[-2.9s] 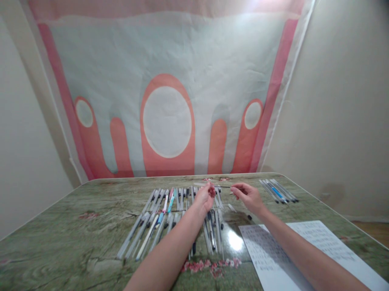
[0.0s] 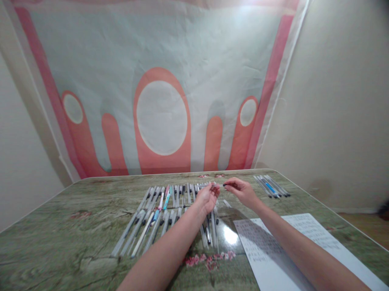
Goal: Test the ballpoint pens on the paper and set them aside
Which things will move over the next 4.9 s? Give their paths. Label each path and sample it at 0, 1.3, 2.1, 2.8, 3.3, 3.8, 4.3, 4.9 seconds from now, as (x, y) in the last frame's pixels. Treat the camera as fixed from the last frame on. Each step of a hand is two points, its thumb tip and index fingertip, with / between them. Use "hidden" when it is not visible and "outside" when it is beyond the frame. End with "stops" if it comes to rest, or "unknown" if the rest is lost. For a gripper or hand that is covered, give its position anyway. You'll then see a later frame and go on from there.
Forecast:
clear ballpoint pen with black end: (209, 185) (211, 185) (213, 186) (213, 185) (220, 185) (246, 175) (267, 188) (295, 226)
white paper with handwriting: (295, 252) (295, 252) (295, 252) (295, 252) (295, 252) (295, 252) (294, 244) (290, 235)
left hand: (211, 183)/(213, 183) (213, 182)/(214, 182) (214, 183)/(216, 183) (214, 183)/(217, 184) (218, 183)/(220, 184) (266, 268)/(258, 242) (273, 272)/(256, 225) (268, 260)/(250, 218)
right hand: (227, 188)/(225, 185) (227, 186)/(226, 189) (229, 185)/(228, 194) (229, 185)/(228, 195) (227, 189)/(223, 183) (243, 173)/(237, 173) (256, 185)/(252, 186) (277, 224)/(282, 231)

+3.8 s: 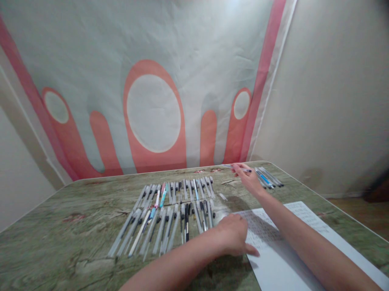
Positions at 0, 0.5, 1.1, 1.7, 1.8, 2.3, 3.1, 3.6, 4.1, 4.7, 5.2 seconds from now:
clear ballpoint pen with black end: (241, 168) (261, 180) (288, 215) (287, 215) (286, 215) (286, 216) (286, 215) (286, 215) (289, 207) (255, 185) (252, 186)
white paper with handwriting: (292, 243) (287, 232) (284, 224) (284, 224) (284, 224) (284, 224) (284, 224) (284, 224) (284, 224) (301, 227) (304, 227)
left hand: (261, 256)/(253, 232) (267, 259)/(251, 216) (263, 249)/(246, 209) unknown
right hand: (237, 167)/(231, 167) (251, 178)/(247, 179) (272, 214)/(276, 220) (271, 215)/(275, 221) (272, 215)/(276, 221) (271, 215)/(275, 221) (271, 215)/(275, 221) (272, 216)/(275, 221) (273, 206)/(274, 212) (244, 179)/(244, 180) (243, 182)/(244, 183)

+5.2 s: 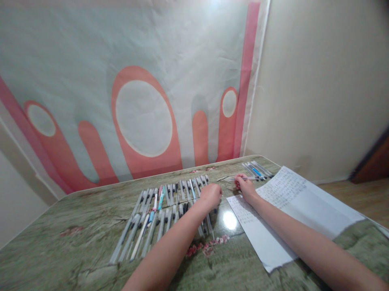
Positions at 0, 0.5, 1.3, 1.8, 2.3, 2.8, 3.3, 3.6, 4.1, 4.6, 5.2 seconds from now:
clear ballpoint pen with black end: (244, 180) (244, 180) (232, 202) (233, 202) (232, 201) (233, 203) stops
white paper with handwriting: (291, 213) (279, 217) stops
left hand: (220, 196)/(221, 196) (223, 192)/(223, 193) (216, 182)/(220, 186) (217, 183)/(220, 186) (216, 182)/(219, 186) (216, 181)/(219, 186) (216, 182)/(219, 186) (217, 183)/(219, 186) (217, 183)/(219, 186) (218, 185)/(219, 186) (217, 187)/(219, 187)
right hand: (236, 178)/(237, 178) (233, 179)/(233, 181) (225, 196)/(220, 192) (225, 196)/(220, 192) (225, 196)/(220, 192) (225, 197)/(220, 193) stops

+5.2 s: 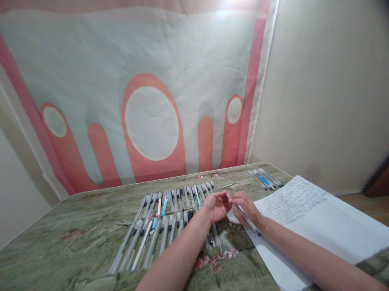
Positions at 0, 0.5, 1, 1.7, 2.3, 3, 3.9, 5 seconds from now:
clear ballpoint pen with black end: (244, 214) (243, 214) (236, 208) (240, 208) (238, 206) (240, 208) (238, 180) (251, 178)
clear pen cap: hidden hidden hidden (220, 192) (224, 192) (227, 194) (231, 170) hidden
left hand: (225, 193)/(227, 194) (225, 190)/(227, 193) (215, 185)/(216, 186) (218, 186)/(218, 188) (223, 188)/(221, 188) (226, 190)/(224, 190) (249, 216)/(245, 207) (231, 211)/(236, 209)
right hand: (235, 207)/(230, 203) (234, 205)/(229, 201) (227, 204)/(225, 196) (233, 204)/(226, 195) (232, 202)/(230, 199) (231, 202)/(229, 201) (242, 186)/(243, 189) (251, 185)/(254, 186)

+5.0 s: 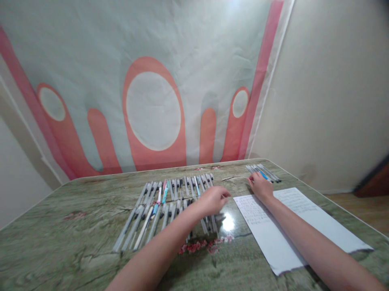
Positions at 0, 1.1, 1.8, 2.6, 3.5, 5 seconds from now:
clear ballpoint pen: hidden (213, 200) (214, 202) (223, 203) (202, 183) (193, 183)
left hand: (230, 200)/(234, 199) (215, 213)/(216, 214) (219, 220)/(215, 211) (216, 218)/(217, 206) (210, 186)/(210, 186) (200, 180)/(199, 182)
right hand: (249, 178)/(251, 180) (215, 195)/(214, 195) (218, 199)/(218, 201) (221, 187)/(221, 190) (214, 195)/(213, 195) (222, 187)/(215, 177)

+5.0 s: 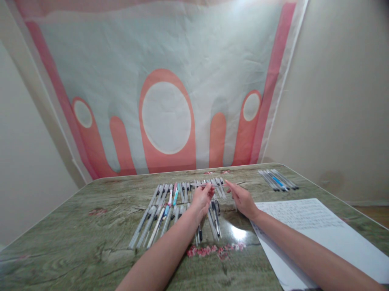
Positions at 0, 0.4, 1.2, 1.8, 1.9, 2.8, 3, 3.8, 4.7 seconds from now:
right hand: (232, 192)/(225, 182) (234, 197)/(238, 198) (228, 193)/(226, 190) (225, 194)/(224, 189) (225, 193)/(224, 189) (227, 192)/(224, 187) (227, 191)/(224, 189) (227, 189)/(226, 197) (228, 189)/(227, 195)

